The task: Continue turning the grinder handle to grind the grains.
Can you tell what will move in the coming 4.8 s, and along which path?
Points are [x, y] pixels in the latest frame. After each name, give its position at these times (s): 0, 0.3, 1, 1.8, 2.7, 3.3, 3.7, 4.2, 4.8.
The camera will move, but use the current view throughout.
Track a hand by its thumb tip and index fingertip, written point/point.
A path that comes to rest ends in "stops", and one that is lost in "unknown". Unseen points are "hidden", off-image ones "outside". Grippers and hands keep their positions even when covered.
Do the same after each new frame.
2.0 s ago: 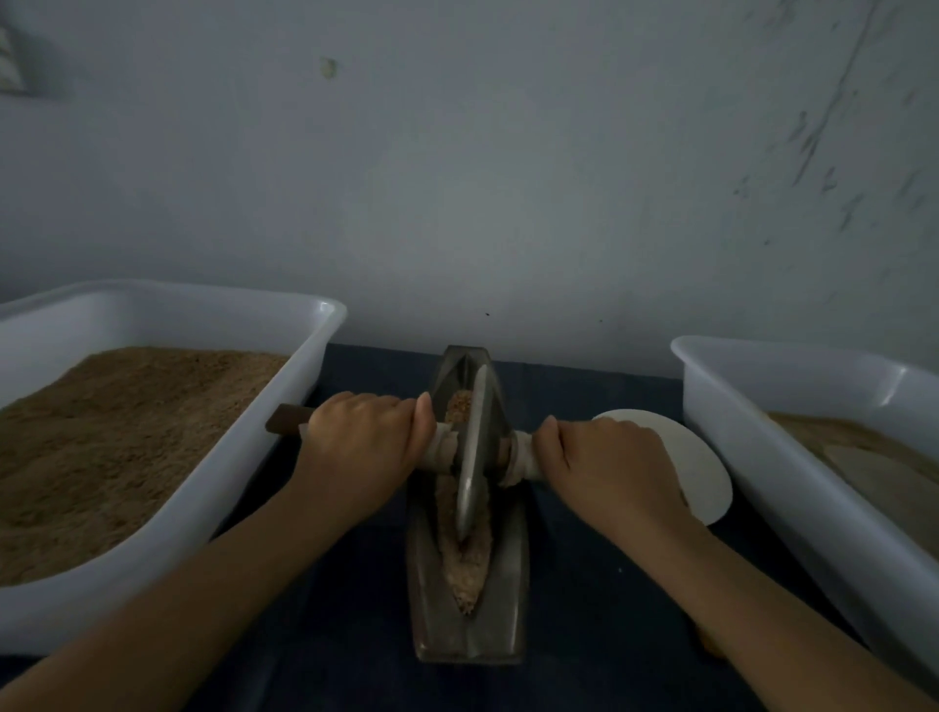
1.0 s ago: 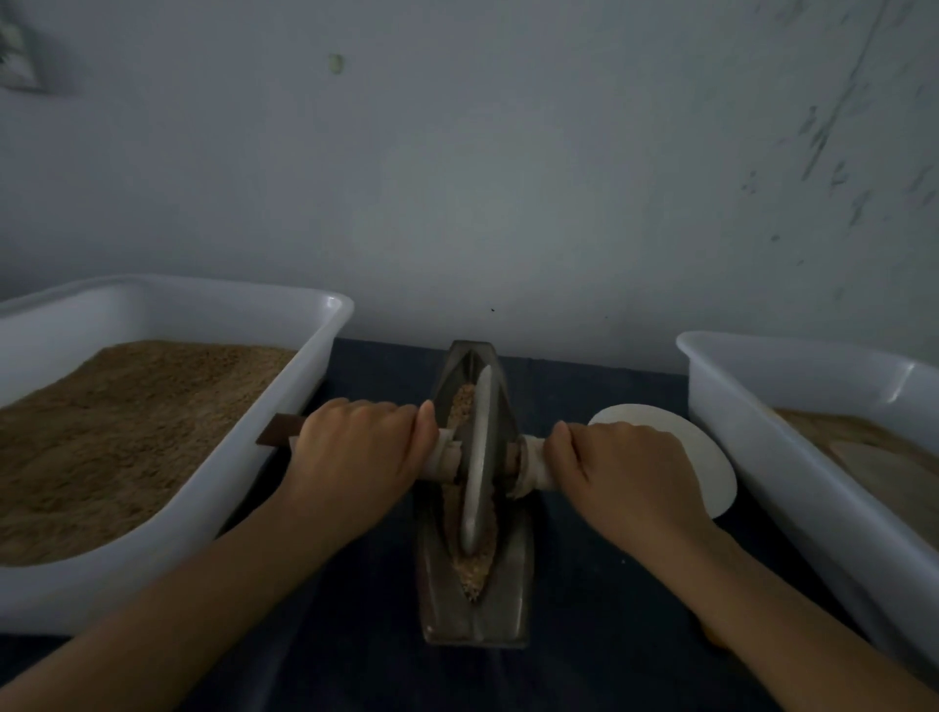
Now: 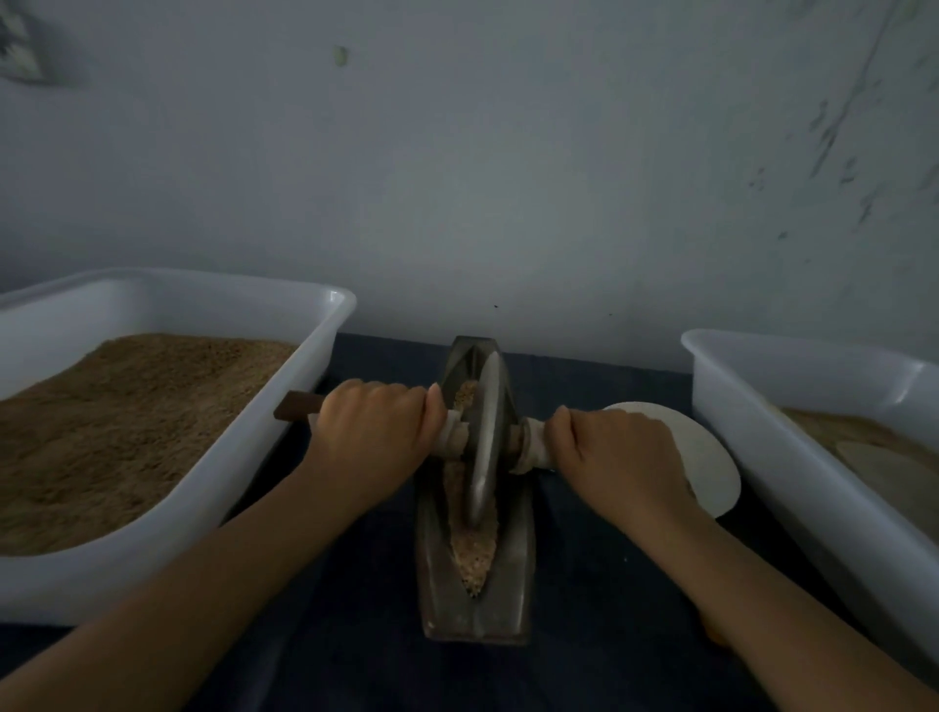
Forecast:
metal grinding wheel with wooden handle: [487, 437] [486, 458] [478, 401] [484, 418] [485, 452] [483, 390] [483, 449] [483, 414] [486, 435]
left hand: [434, 398]/[414, 419] [413, 450]/[409, 428] [427, 395]/[439, 334] [413, 401]/[434, 342] [424, 437]/[430, 390] [423, 377]/[442, 320] [440, 407]/[417, 429] [422, 394]/[440, 343] [437, 393]/[416, 420]
right hand: [558, 409]/[579, 462] [566, 424]/[591, 481] [548, 371]/[569, 420] [557, 385]/[578, 442] [571, 421]/[595, 480] [552, 359]/[569, 408] [569, 419]/[593, 475] [561, 384]/[581, 438] [566, 406]/[589, 462]

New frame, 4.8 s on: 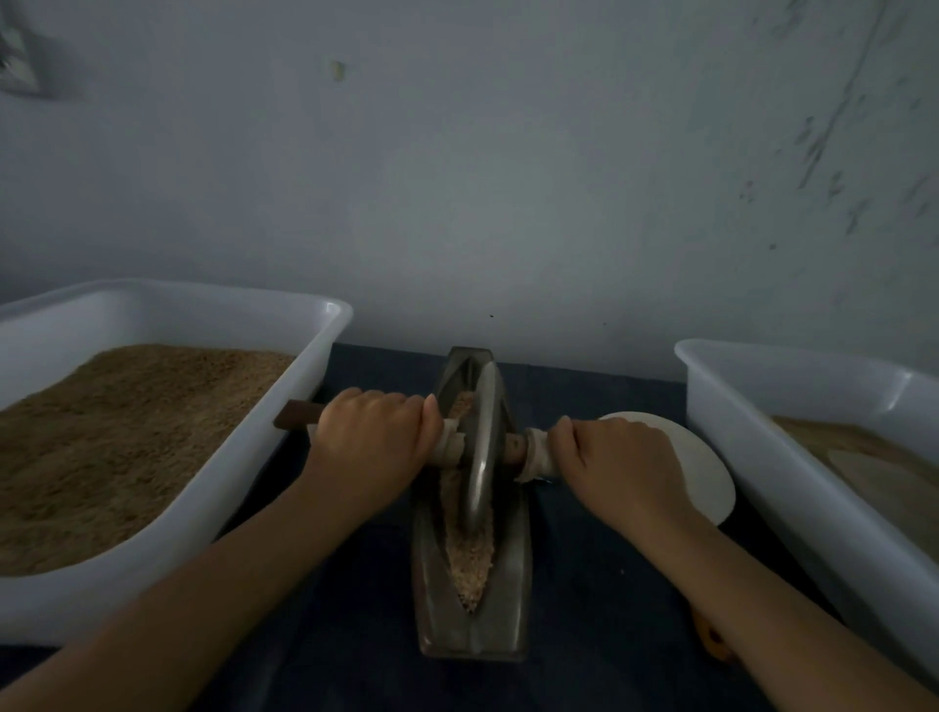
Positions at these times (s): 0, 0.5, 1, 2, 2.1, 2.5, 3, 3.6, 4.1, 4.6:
metal grinding wheel with wooden handle: [483, 448] [480, 443] [482, 418] [479, 409] [479, 415] [482, 465] [482, 415] [484, 458] [482, 431] [482, 430]
left hand: [433, 405]/[413, 433] [399, 438]/[410, 395] [429, 399]/[425, 382] [404, 408]/[410, 371] [416, 403]/[412, 388] [431, 417]/[405, 450] [433, 377]/[411, 397] [431, 408]/[407, 452] [424, 400]/[403, 425] [431, 389]/[411, 416]
right hand: [562, 418]/[585, 474] [558, 408]/[584, 469] [557, 395]/[579, 446] [555, 380]/[573, 425] [557, 389]/[577, 440] [573, 436]/[601, 499] [562, 386]/[581, 434] [574, 431]/[600, 490] [567, 403]/[589, 457] [568, 411]/[589, 461]

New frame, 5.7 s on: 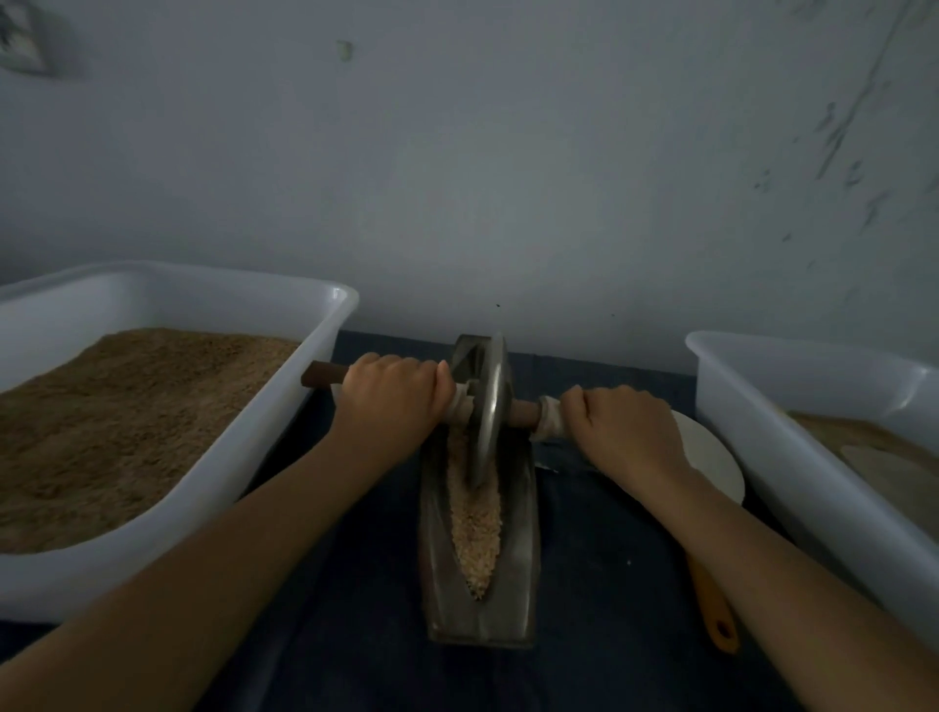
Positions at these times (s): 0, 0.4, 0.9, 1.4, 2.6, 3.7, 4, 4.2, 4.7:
metal grinding wheel with wooden handle: [490, 408] [485, 451] [491, 391] [489, 451] [487, 449] [491, 436] [488, 458] [490, 431] [487, 405]
left hand: [443, 369]/[427, 391] [431, 401]/[406, 446] [431, 378]/[443, 332] [440, 401]/[414, 441] [434, 398]/[409, 443] [440, 385]/[415, 430] [431, 410]/[407, 448] [436, 383]/[410, 420] [439, 363]/[423, 390]
right hand: [574, 383]/[595, 435] [586, 416]/[609, 481] [575, 365]/[589, 412] [592, 428]/[615, 487] [592, 422]/[614, 481] [585, 407]/[609, 466] [597, 424]/[622, 486] [584, 399]/[607, 456] [578, 379]/[598, 427]

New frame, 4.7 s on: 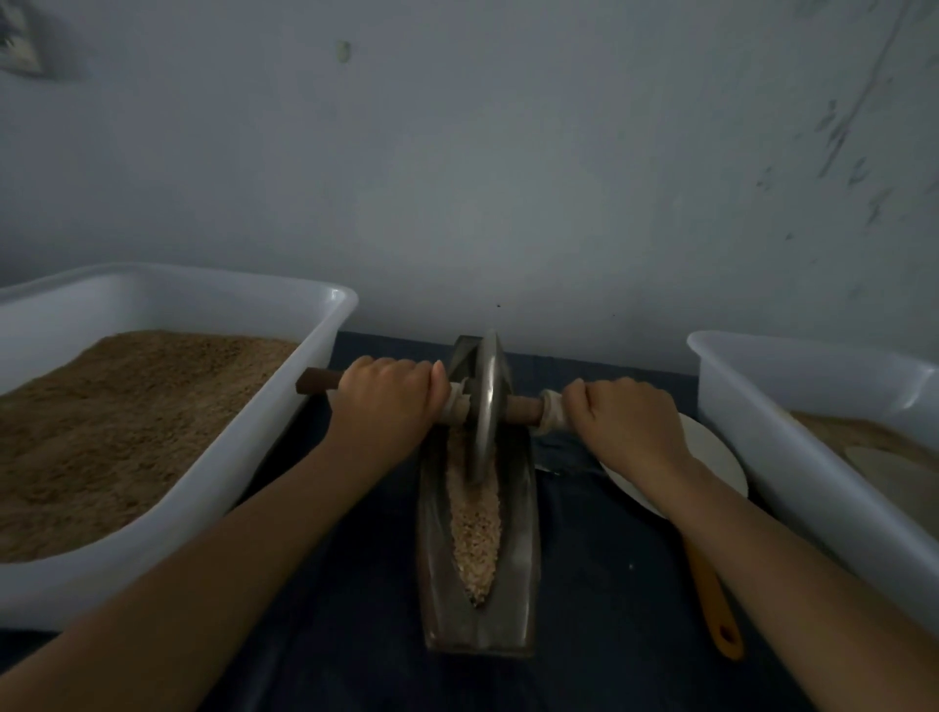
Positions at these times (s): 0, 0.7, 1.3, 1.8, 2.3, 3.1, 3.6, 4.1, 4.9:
metal grinding wheel with wooden handle: [487, 407] [488, 433] [488, 417] [488, 456] [484, 384] [488, 448] [483, 387] [488, 456] [486, 388]
left hand: [438, 365]/[422, 392] [434, 384]/[408, 424] [440, 373]/[419, 406] [436, 405]/[415, 430] [438, 351]/[432, 346] [434, 400]/[409, 439] [443, 352]/[429, 365] [441, 409]/[415, 445] [444, 351]/[429, 371]
right hand: [579, 380]/[599, 429] [586, 400]/[609, 458] [583, 395]/[604, 446] [598, 419]/[623, 481] [581, 359]/[593, 406] [594, 412]/[617, 474] [579, 364]/[596, 411] [602, 425]/[631, 490] [583, 363]/[601, 414]

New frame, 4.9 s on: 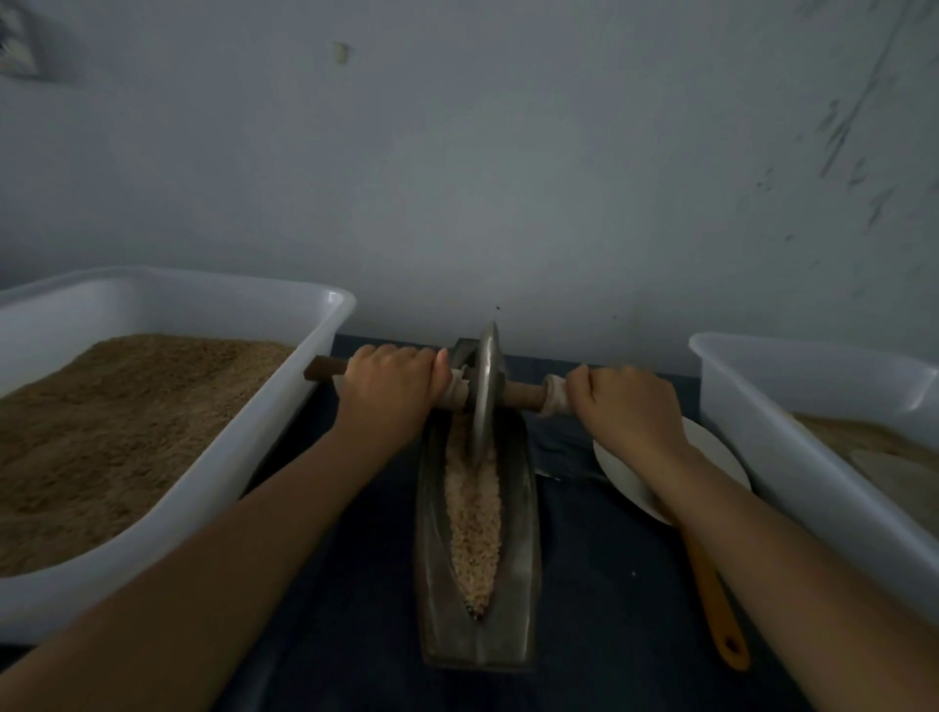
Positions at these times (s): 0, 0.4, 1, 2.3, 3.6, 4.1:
metal grinding wheel with wooden handle: [486, 392] [486, 464] [488, 403] [484, 407] [488, 436] [488, 451]
left hand: [443, 355]/[428, 374] [434, 409]/[408, 455] [420, 379]/[448, 323] [424, 397]/[441, 338] [442, 392]/[422, 411] [431, 392]/[404, 444]
right hand: [584, 367]/[603, 418] [599, 434]/[628, 498] [563, 376]/[575, 406] [559, 377]/[577, 426] [567, 410]/[589, 461] [574, 414]/[597, 477]

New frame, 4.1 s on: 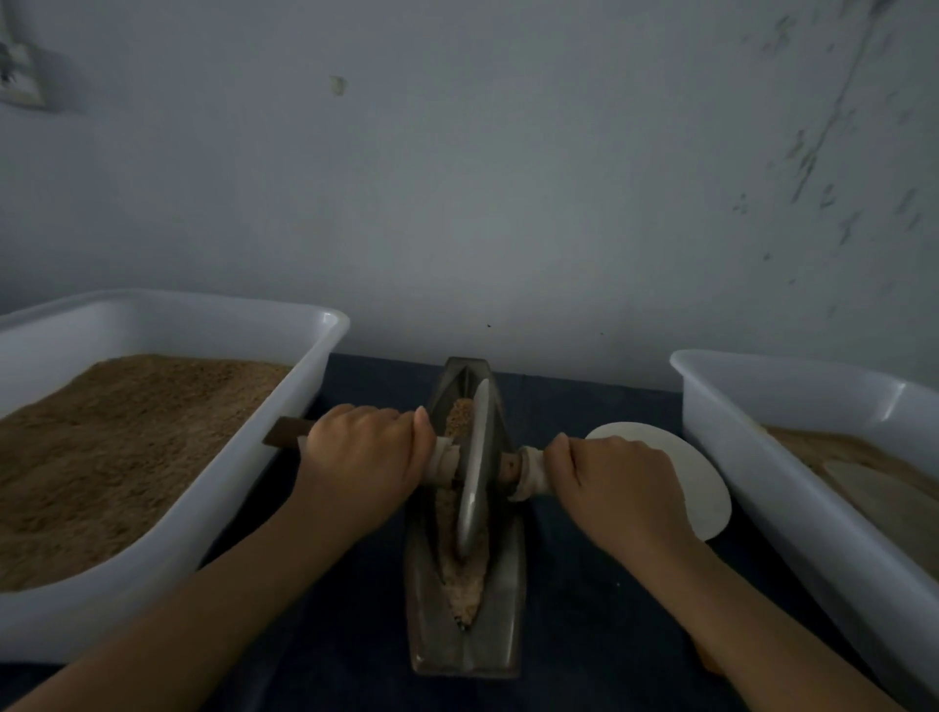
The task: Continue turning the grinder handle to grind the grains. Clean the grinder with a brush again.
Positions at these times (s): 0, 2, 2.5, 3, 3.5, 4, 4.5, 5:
metal grinding wheel with wooden handle: [477, 467] [468, 415] stops
orange-handled brush: [706, 659] [706, 659] [651, 575] [556, 429] [479, 482] [483, 483] [482, 481] [524, 427]
left hand: [422, 410]/[397, 461] [412, 410]/[430, 354] unknown
right hand: [558, 430]/[581, 490] [656, 420]/[634, 411] unknown

